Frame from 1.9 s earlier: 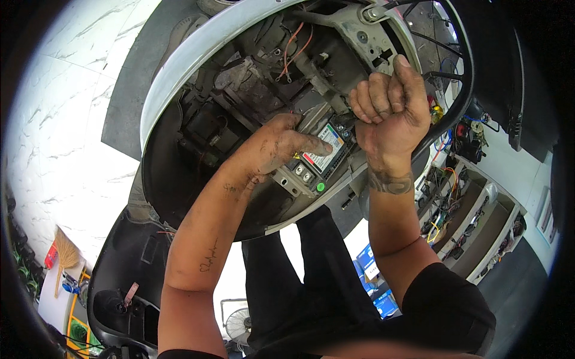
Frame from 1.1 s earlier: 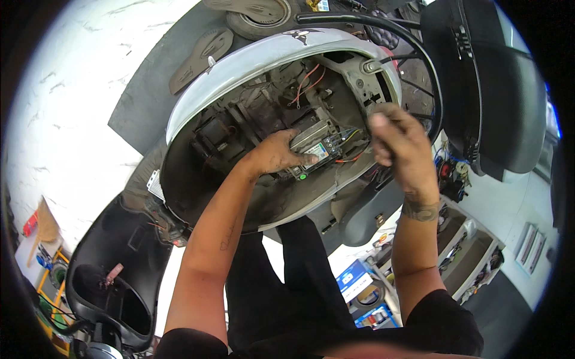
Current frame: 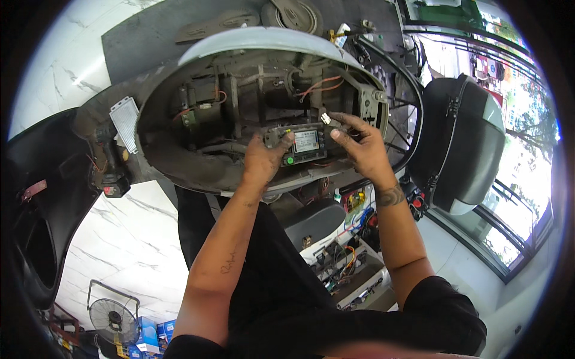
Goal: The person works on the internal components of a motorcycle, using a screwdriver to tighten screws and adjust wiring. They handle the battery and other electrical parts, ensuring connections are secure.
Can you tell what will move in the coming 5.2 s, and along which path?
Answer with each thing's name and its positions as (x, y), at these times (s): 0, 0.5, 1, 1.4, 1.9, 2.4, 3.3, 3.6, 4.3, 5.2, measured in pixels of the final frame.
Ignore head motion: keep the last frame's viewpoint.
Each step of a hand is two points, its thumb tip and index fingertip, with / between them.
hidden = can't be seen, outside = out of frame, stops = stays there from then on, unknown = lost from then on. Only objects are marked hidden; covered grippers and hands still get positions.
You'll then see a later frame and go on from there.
grey finned motor controller with label: (298, 144) (300, 148) (301, 147) (301, 149) (298, 149) (304, 145) (327, 95) (335, 92) (327, 94) (328, 99)
white wire connector plug: (325, 118) (327, 146) (325, 153) (323, 152) (321, 153) (325, 154) hidden hidden hidden hidden
small black cylindrical hand tool: (355, 135) (352, 154) hidden hidden hidden hidden (381, 169) (382, 167) (377, 164) (377, 163)
left hand: (292, 135)/(275, 134) (289, 137)/(276, 133) (289, 136)/(272, 133) (291, 137)/(275, 133) (288, 138)/(275, 134) (295, 141)/(274, 128) (327, 93)/(315, 85) (342, 99)/(334, 84) (336, 100)/(312, 99) (350, 137)/(346, 129)
right hand: (333, 132)/(330, 118) (336, 152)/(337, 142) (338, 158)/(332, 149) (337, 155)/(331, 146) (333, 155)/(326, 148) (334, 158)/(332, 143) (375, 155)/(381, 154) stops

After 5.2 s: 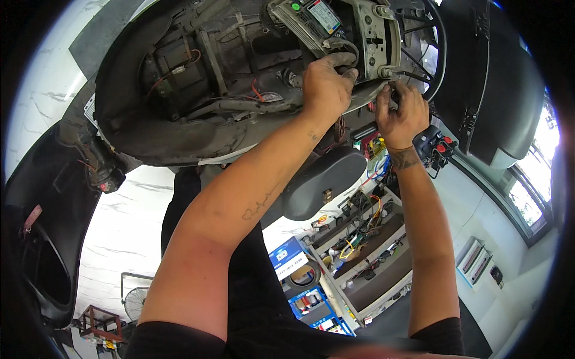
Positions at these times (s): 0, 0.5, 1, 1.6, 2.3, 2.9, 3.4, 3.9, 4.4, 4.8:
grey finned motor controller with label: (311, 21) (311, 21) (311, 21) (311, 21) (311, 21) (305, 10) (318, 16) (315, 14) (313, 16) (324, 13)
small black cylindrical hand tool: (394, 99) (391, 100) (388, 103) (389, 105) (409, 110) (412, 111) hidden hidden hidden hidden
left hand: (355, 69)/(348, 60) (354, 62)/(347, 57) (355, 66)/(353, 56) (365, 64)/(362, 55) (360, 63)/(361, 59) (327, 35)/(321, 13) (341, 35)/(312, 37) (335, 40)/(314, 36) (336, 42)/(311, 34) (340, 37)/(306, 20)
right hand: (386, 88)/(393, 83) (384, 90)/(390, 83) (379, 92)/(386, 85) (382, 93)/(388, 86) (397, 92)/(403, 88) (400, 95)/(407, 94) (365, 46)/(358, 26) (367, 33)/(347, 25) (367, 27)/(349, 13) (362, 30)/(354, 15)

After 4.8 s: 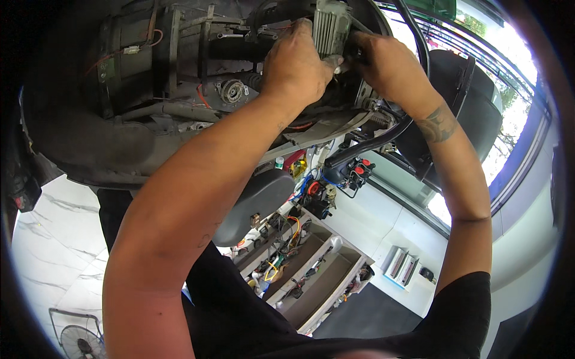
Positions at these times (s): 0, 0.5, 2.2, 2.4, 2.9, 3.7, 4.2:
grey finned motor controller with label: (331, 31) (328, 41) (330, 44) (321, 38) (330, 46) (352, 48) (342, 51)
small black cylindrical hand tool: hidden (408, 153) (374, 147) (387, 150) (382, 131) stops
left hand: (337, 60)/(306, 32) (337, 72)/(303, 35) (336, 53)/(326, 22) (330, 51)/(312, 21) (327, 51)/(328, 25) (336, 59)/(341, 33) (340, 66)/(342, 21)
right hand: (357, 59)/(354, 43) (392, 137)/(398, 134) (371, 127)/(375, 129) (382, 127)/(388, 131) (373, 113)/(380, 119) stops

